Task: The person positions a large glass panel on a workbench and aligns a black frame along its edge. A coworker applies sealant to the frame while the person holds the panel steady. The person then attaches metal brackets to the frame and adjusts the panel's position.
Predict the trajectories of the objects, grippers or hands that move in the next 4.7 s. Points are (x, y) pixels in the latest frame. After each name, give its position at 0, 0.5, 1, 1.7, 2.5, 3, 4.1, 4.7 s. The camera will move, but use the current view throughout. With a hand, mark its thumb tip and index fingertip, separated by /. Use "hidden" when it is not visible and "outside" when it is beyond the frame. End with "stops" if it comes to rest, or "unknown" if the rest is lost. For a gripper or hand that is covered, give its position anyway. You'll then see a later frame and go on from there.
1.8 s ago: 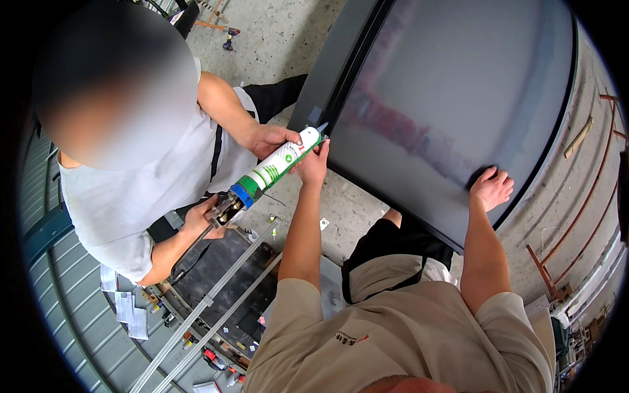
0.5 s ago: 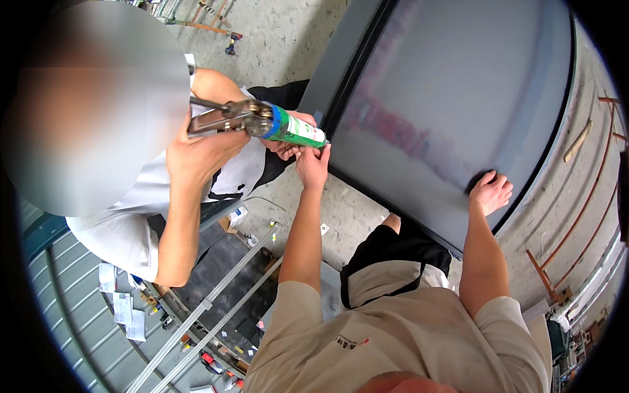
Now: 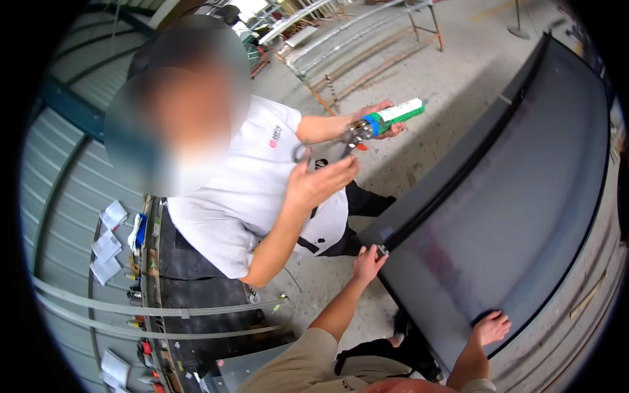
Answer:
long black frame bar: (474, 159) (487, 151) (486, 153) (485, 154) (487, 150) (482, 141) (475, 133) (481, 132)
left hand: (387, 256)/(376, 255) (387, 259)/(377, 257) (386, 259)/(376, 258) (382, 260)/(371, 260) (386, 267)/(378, 261) (347, 247)/(348, 240) (310, 195)/(310, 193) (323, 237)/(326, 236)
right hand: (501, 312)/(503, 317) (500, 316)/(501, 322) (498, 318)/(499, 323) (494, 319)/(495, 325) (500, 324)/(501, 329) (441, 271)/(447, 271) (397, 269)/(408, 279) (384, 255)/(397, 266)

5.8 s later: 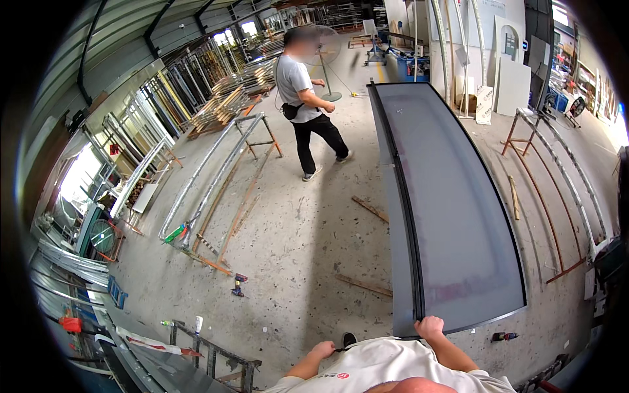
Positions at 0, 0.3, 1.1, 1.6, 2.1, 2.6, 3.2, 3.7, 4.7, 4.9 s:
long black frame bar: (406, 201) (406, 201) (403, 201) (386, 204) (374, 291) (377, 307) (379, 291) (380, 255) (383, 302) (382, 303)
left hand: (335, 351)/(334, 349) (348, 340)/(348, 337) (338, 353)/(337, 352) (373, 319)/(375, 324) (376, 339)/(375, 342) (379, 329)/(378, 334) (382, 332)/(380, 339) stops
right hand: (418, 323)/(425, 325) (420, 323)/(427, 325) (418, 324)/(426, 326) (399, 331)/(406, 335) (395, 353)/(396, 357) (420, 332)/(413, 339) (417, 338)/(414, 341) (417, 335)/(413, 336) (414, 335)/(409, 338) (411, 337)/(408, 337)

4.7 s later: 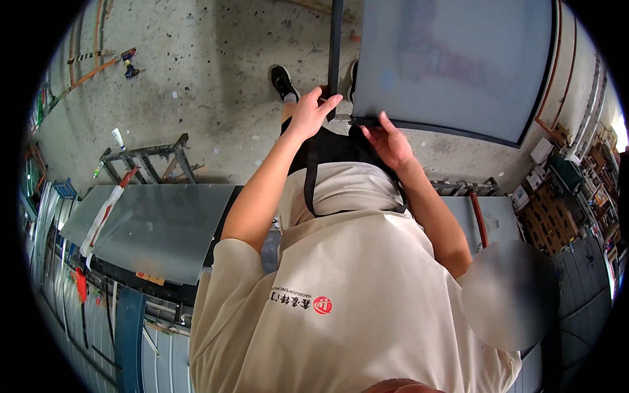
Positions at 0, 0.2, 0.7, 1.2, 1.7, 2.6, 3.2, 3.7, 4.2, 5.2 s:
long black frame bar: (335, 47) (334, 49) (333, 53) (334, 50) outside outside outside outside (334, 37) outside

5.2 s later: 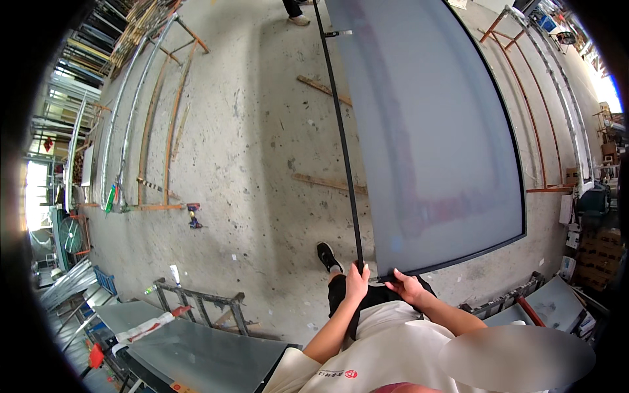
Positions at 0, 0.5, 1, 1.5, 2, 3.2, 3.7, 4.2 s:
long black frame bar: (342, 133) (339, 125) (339, 123) (336, 117) (336, 116) (336, 115) (350, 199) (353, 210)

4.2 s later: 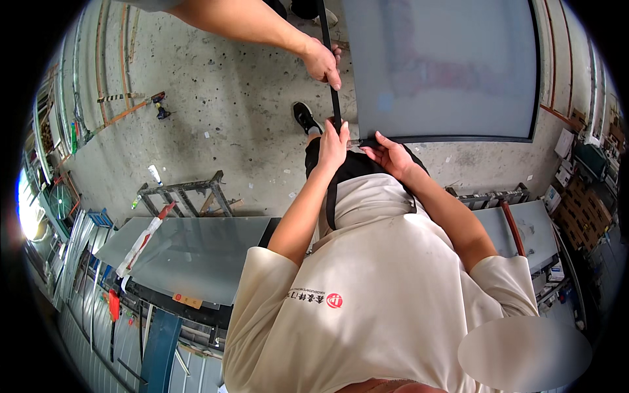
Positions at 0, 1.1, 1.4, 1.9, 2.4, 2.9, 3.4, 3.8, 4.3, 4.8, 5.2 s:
long black frame bar: (329, 59) (335, 90) (336, 88) (325, 26) outside outside outside outside outside outside outside

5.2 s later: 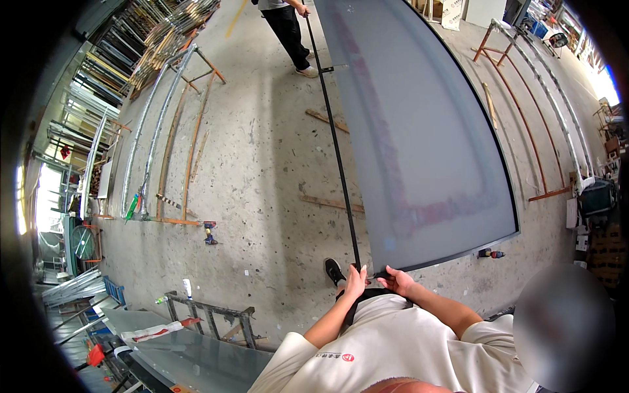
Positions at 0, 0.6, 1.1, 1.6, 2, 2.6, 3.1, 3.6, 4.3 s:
long black frame bar: (335, 138) (346, 216) (333, 146) (350, 192) (354, 219) (340, 158) (340, 154) (344, 139) (361, 217)
right hand: (388, 265)/(382, 271) (391, 266)/(387, 271) (392, 269)/(386, 280) (395, 272)/(387, 281) (397, 268)/(391, 278) (395, 271)/(388, 282) (393, 272)/(389, 282) (394, 271)/(389, 281) (397, 281)/(398, 278)

